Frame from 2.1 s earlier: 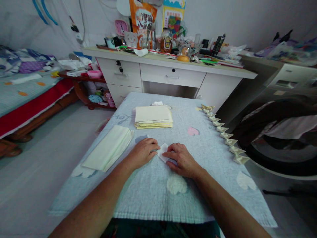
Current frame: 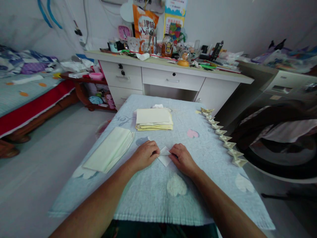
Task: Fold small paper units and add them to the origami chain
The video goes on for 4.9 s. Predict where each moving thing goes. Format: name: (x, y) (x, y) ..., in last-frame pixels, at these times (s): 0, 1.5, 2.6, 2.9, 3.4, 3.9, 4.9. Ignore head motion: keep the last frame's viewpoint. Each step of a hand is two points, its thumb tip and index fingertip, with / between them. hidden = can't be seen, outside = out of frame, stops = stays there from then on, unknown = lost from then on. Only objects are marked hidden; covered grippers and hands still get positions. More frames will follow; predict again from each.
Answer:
left hand: (158, 154)/(158, 157) (162, 156)/(160, 156) (162, 152)/(158, 155) (162, 152)/(158, 155) (162, 152)/(158, 155) (163, 153)/(167, 150) (163, 153)/(167, 150)
right hand: (169, 155)/(169, 157) (167, 156)/(167, 155) (170, 153)/(173, 156) stops

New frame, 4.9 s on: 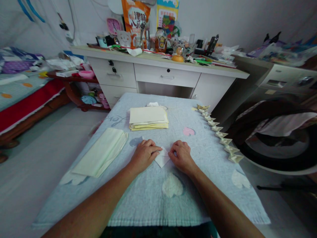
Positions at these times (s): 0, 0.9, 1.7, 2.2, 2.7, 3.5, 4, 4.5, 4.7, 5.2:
left hand: (158, 153)/(163, 150) (159, 153)/(163, 150) (150, 150)/(154, 144) (155, 153)/(151, 152) (157, 154)/(153, 152) (156, 155)/(156, 151) (160, 153)/(162, 149) (162, 152)/(160, 153) (161, 149)/(160, 151) (164, 152)/(162, 151)
right hand: (170, 153)/(171, 155) (165, 153)/(168, 148) (161, 153)/(165, 139) (161, 153)/(164, 139) (161, 153)/(164, 137) (168, 154)/(168, 145) (165, 155)/(163, 154) (165, 153)/(165, 155) (164, 154)/(166, 152) (168, 151)/(169, 153)

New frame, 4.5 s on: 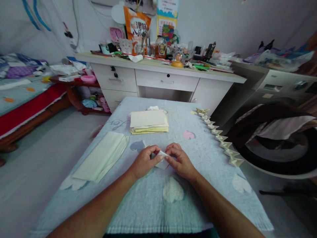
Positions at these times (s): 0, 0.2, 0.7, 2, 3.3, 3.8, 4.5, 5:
left hand: (163, 156)/(161, 157) (162, 153)/(160, 155) (164, 156)/(163, 155) (159, 150)/(159, 155) (155, 159)/(160, 158) (153, 160)/(156, 160) (159, 160)/(161, 162) (160, 157)/(158, 160)
right hand: (165, 157)/(166, 159) (164, 158)/(166, 156) (169, 155)/(169, 157) (165, 160)/(167, 161) (172, 159)/(166, 158) (170, 163)/(165, 161) (170, 160)/(168, 159) (168, 157)/(169, 158)

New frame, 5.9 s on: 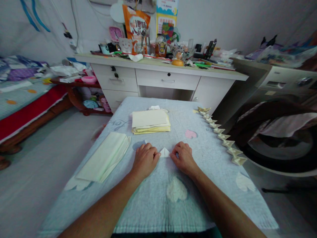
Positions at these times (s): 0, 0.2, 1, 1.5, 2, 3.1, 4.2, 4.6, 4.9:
left hand: (160, 154)/(156, 157) (159, 154)/(156, 157) (159, 154)/(164, 148) (165, 153)/(167, 152) (165, 154)/(167, 152) (165, 154)/(167, 152) (164, 154)/(167, 152) (160, 155)/(164, 149) (155, 153)/(155, 151)
right hand: (171, 154)/(173, 156) (171, 155)/(173, 156) (171, 154)/(173, 156) (172, 153)/(173, 156) (173, 154)/(175, 156) (173, 153)/(174, 155) (169, 155)/(172, 151) (167, 155)/(170, 146) (167, 155)/(169, 146)

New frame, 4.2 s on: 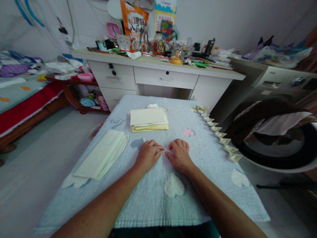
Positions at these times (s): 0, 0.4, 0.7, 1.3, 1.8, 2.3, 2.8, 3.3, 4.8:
left hand: (162, 152)/(165, 150) (158, 152)/(162, 147) (153, 151)/(153, 149) (158, 153)/(155, 151) (158, 153)/(155, 151) (159, 154)/(155, 151) (160, 154)/(155, 151) (161, 156)/(156, 152) (159, 152)/(164, 147)
right hand: (167, 152)/(169, 149) (164, 153)/(167, 144) (164, 153)/(167, 144) (164, 153)/(167, 144) (163, 152)/(167, 144) (166, 152)/(170, 141) (173, 152)/(174, 141) (164, 155)/(164, 151) (165, 156)/(163, 154)

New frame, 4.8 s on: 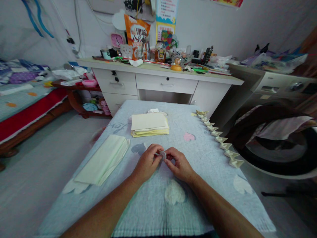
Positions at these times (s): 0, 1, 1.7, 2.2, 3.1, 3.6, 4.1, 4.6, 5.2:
small white folded paper: (163, 155) (165, 154) (164, 155) (162, 156) (164, 158) (164, 161) (165, 161) (166, 161) (164, 156)
left hand: (160, 157)/(164, 152) (165, 161)/(165, 156) (162, 159)/(162, 152) (161, 155)/(161, 151) (165, 157)/(163, 151) (166, 162)/(165, 161) (166, 162)/(163, 164) (165, 158)/(162, 162) (160, 152)/(160, 156)
right hand: (166, 161)/(164, 159) (165, 160)/(165, 159) (169, 158)/(166, 153) (170, 159)/(163, 154) (167, 155)/(169, 159) stops

